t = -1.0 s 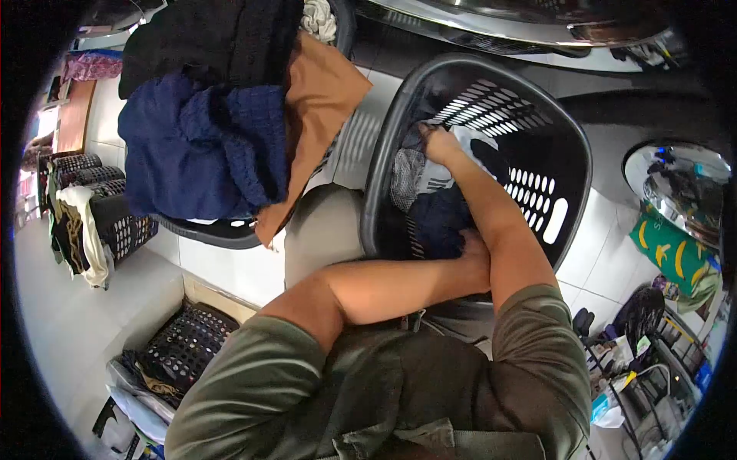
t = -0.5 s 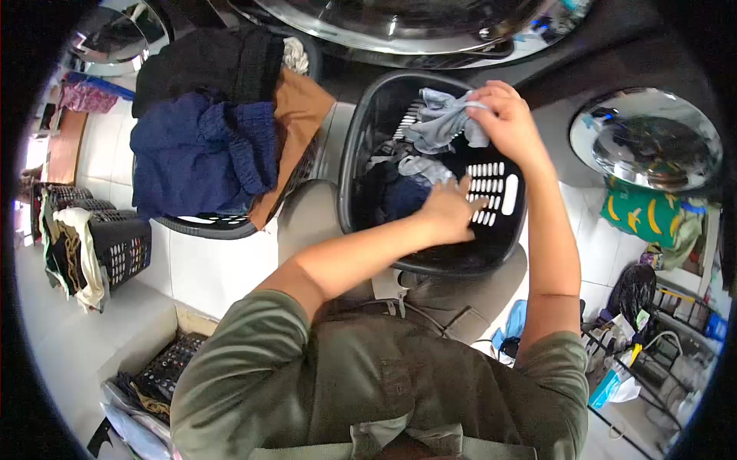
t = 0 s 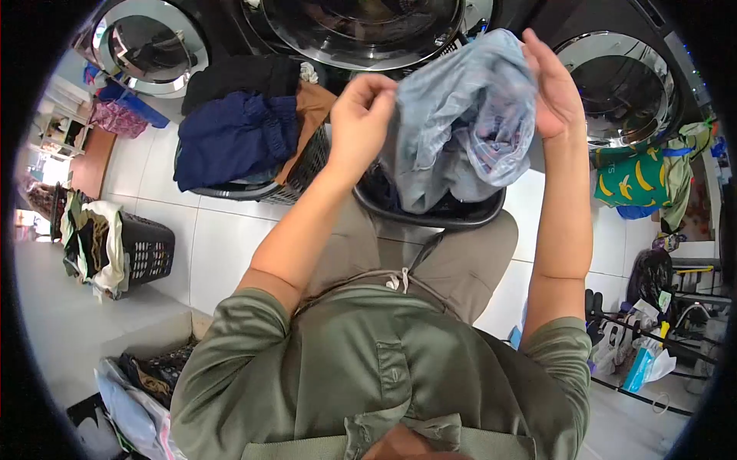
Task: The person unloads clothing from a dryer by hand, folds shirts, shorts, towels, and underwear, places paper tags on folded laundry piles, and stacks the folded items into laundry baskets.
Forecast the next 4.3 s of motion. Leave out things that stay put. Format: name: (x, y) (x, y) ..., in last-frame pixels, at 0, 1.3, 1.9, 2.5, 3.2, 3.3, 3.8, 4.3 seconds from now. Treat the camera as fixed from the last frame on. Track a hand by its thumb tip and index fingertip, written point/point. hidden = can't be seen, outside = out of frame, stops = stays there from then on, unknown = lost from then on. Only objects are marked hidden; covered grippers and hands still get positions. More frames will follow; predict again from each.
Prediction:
light blue plaid boxer shorts: (461, 121) (285, 97) (250, 132) (253, 126) stops
light gray garment: (394, 141) (394, 141) (417, 160) (430, 172) (438, 164) (432, 174) (441, 151) (436, 154)
left hand: (399, 96)/(394, 86) (147, 109)/(159, 83) (228, 125)/(210, 102) (299, 116)/(274, 85) (301, 112)/(276, 84) (301, 112)/(275, 84) (301, 111)/(274, 84) (420, 126)/(421, 123)
right hand: (518, 44)/(488, 37) (432, 49)/(398, 32) (339, 140)/(327, 122) (394, 172)/(390, 161) (466, 186)/(459, 179) (467, 197)/(460, 191) (492, 153)/(485, 142) (482, 137)/(469, 132)

